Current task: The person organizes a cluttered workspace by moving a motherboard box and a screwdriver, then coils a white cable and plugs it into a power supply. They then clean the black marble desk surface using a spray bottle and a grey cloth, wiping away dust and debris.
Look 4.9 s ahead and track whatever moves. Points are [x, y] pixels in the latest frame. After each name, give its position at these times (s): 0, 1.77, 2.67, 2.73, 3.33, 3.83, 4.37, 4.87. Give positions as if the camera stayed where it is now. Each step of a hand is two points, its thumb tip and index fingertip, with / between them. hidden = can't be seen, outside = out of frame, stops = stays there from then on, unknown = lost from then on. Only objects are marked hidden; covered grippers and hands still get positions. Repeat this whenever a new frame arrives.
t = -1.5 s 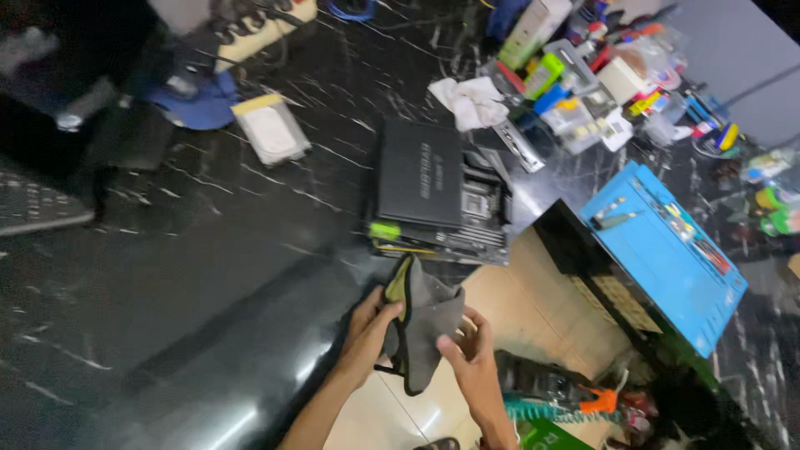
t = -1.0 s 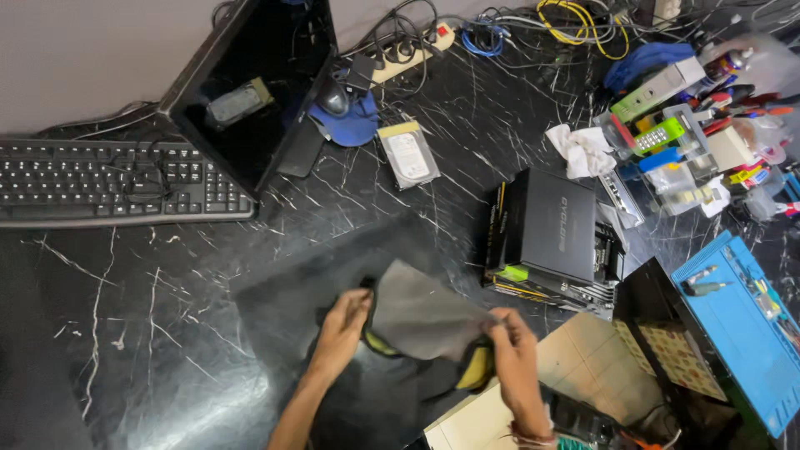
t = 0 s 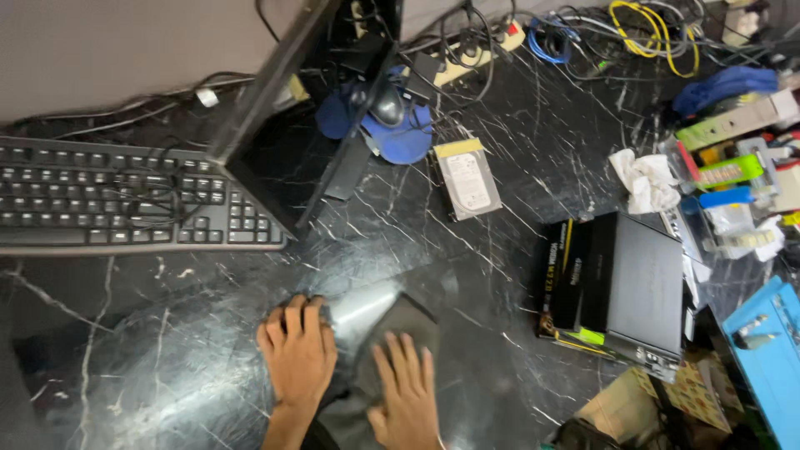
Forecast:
grey and yellow cloth: [388, 363] hidden outside outside [423, 358] [339, 379] [379, 354] [429, 344]
tinted glass panel: [394, 363] [411, 385] [416, 401] [415, 395] [393, 392] [407, 403] [414, 378] [412, 376]
left hand: [321, 330]/[321, 311] [326, 314]/[311, 313] [337, 342]/[348, 319] [332, 347]/[343, 313] [275, 335]/[267, 283] [310, 386]/[318, 335] [334, 376]/[308, 320] [395, 370]/[379, 315]

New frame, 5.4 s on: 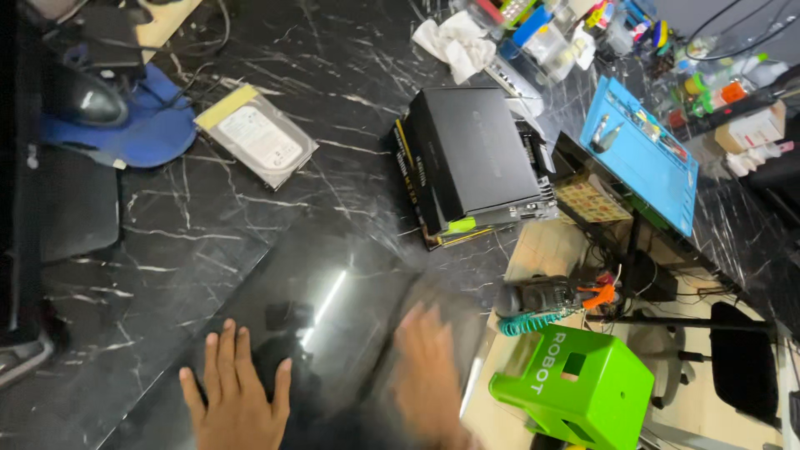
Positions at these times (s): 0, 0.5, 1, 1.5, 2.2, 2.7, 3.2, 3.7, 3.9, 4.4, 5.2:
grey and yellow cloth: [428, 356] [445, 386] [582, 429] outside [411, 411] [420, 321] [320, 371] [242, 427] [256, 291] outside outside
tinted glass panel: [306, 363] [329, 362] [413, 366] outside [316, 379] [309, 373] [312, 352] [311, 371] [268, 398] [277, 413] [316, 395]
left hand: [289, 364]/[242, 334] [279, 315]/[219, 305] [110, 352]/[175, 330] outside/[169, 399] [170, 426]/[147, 409] [258, 425]/[229, 398] [254, 411]/[233, 387] outside/[170, 421] outside/[122, 437] outside [209, 403]/[200, 362]
right hand: [410, 371]/[412, 329] [473, 364]/[468, 371] [662, 448]/[633, 398] outside [401, 449]/[404, 413] [412, 357]/[418, 311] [312, 407]/[318, 345] outside [226, 303]/[221, 255] outside outside

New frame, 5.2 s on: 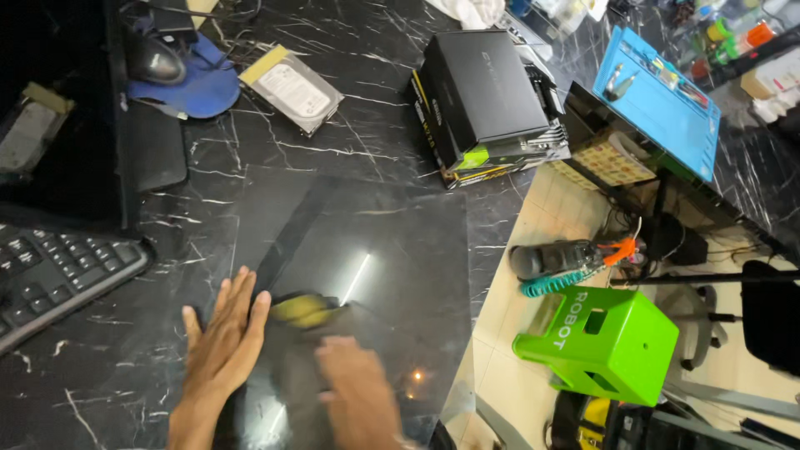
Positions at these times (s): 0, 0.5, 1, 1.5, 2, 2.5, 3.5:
grey and yellow cloth: [319, 363] [297, 330] [315, 334] [368, 256] [256, 198] [368, 356] hidden
tinted glass panel: [350, 306] [354, 296] [348, 284] [337, 280] [305, 287] [344, 291] [364, 302]
left hand: [265, 303]/[253, 280] [261, 330]/[239, 288] [255, 335]/[214, 291] [258, 331]/[214, 287] [206, 344]/[154, 306] [304, 327]/[284, 296] [200, 311]/[214, 316]
right hand: [329, 409]/[324, 359] [271, 390]/[268, 344] [324, 380]/[307, 335] [351, 285]/[350, 245] [249, 217]/[241, 179] [365, 386]/[369, 364] unknown

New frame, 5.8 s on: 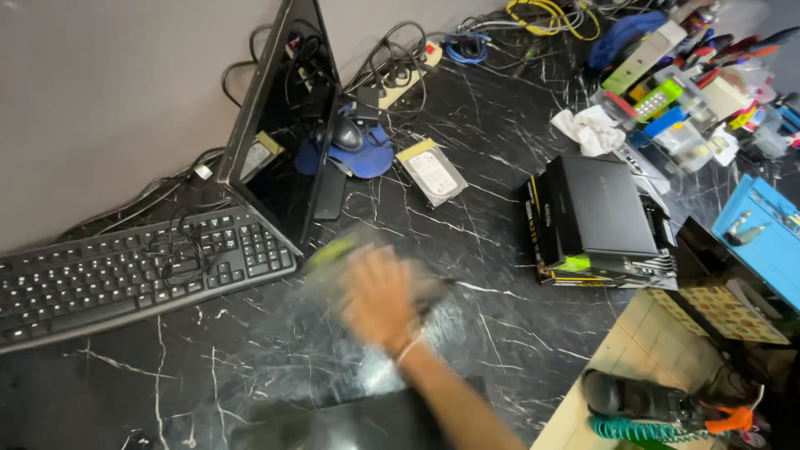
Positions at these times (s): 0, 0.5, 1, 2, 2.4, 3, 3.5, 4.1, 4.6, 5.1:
grey and yellow cloth: [369, 281] [487, 324] [447, 343] [352, 387] [335, 341] [476, 405] [514, 422] outside [579, 426] [587, 412]
tinted glass panel: hidden hidden hidden [403, 347] [409, 347] [408, 356] [405, 364] [421, 380] [424, 439] [420, 421]
right hand: [361, 308]/[349, 272] [474, 356]/[463, 343] unknown

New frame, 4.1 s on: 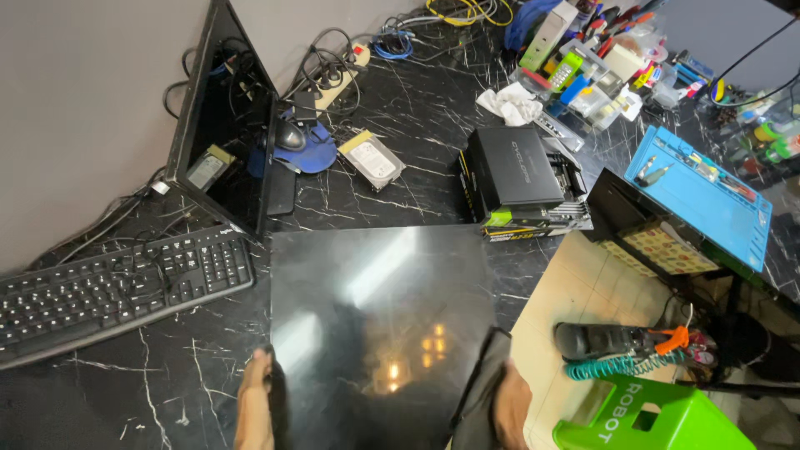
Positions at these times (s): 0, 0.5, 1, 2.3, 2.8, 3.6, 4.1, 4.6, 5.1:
grey and yellow cloth: [485, 394] [506, 344] [523, 340] [446, 398] [649, 356] [419, 336] [338, 288] [445, 429] [498, 397]
tinted glass panel: [381, 337] [380, 377] [383, 371] [371, 365] [383, 366] [372, 365] [373, 358] [371, 373] [390, 396]
left hand: [255, 361]/[275, 363] [266, 356]/[258, 333] [271, 360]/[284, 352] [270, 381]/[270, 371] [317, 383]/[311, 373] [314, 403]/[311, 395] [308, 414]/[313, 418] [295, 406]/[285, 396] [296, 400]/[282, 393]
right hand: [515, 367]/[504, 376] [510, 356]/[502, 314] [527, 335]/[528, 336] [425, 417]/[421, 402] [673, 381]/[669, 366] [396, 365]/[390, 346] [313, 307]/[317, 293] [430, 447]/[417, 412] [500, 409]/[492, 431]

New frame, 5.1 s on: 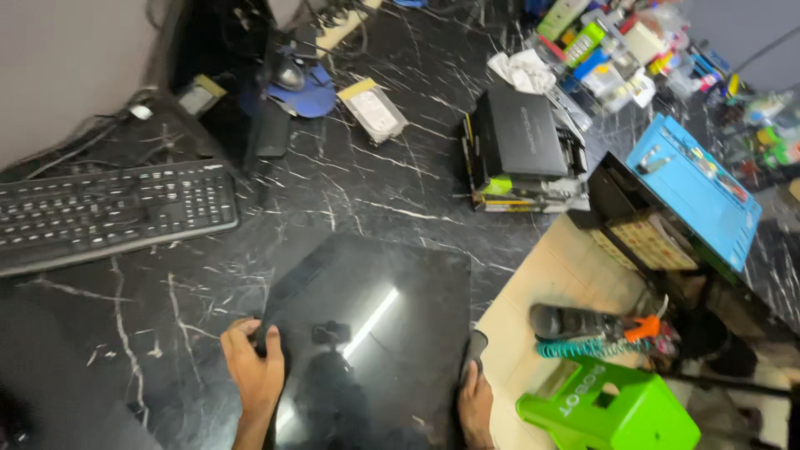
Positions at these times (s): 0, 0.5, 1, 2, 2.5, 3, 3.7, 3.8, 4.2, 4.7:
grey and yellow cloth: [474, 356] [434, 321] [442, 265] [497, 280] [398, 191] [491, 182] [596, 173] [600, 166] [639, 145] [575, 177]
tinted glass panel: [369, 344] [300, 345] [247, 362] [267, 295] hidden hidden hidden hidden hidden hidden
black Cyclops box: [524, 134] [524, 134] [524, 134] [524, 134] [524, 134] [526, 134] [537, 135] [540, 131] [575, 95] [519, 106]
black motherboard: [571, 156] [571, 156] [571, 156] [571, 156] [571, 156] [569, 146] [569, 155] [572, 150] [578, 132] [578, 132]
left hand: [274, 339]/[259, 331] [188, 400]/[184, 401] [166, 427]/[156, 438] [460, 312]/[442, 293] [373, 216]/[339, 204] [468, 171]/[459, 168] [481, 137]/[482, 154] [485, 133]/[481, 145] [526, 125]/[504, 131] [464, 133]/[457, 139]
right hand: [474, 367]/[464, 388] [429, 331]/[430, 343] [450, 270]/[452, 275] [504, 299]/[497, 307] [394, 217]/[387, 194] unknown

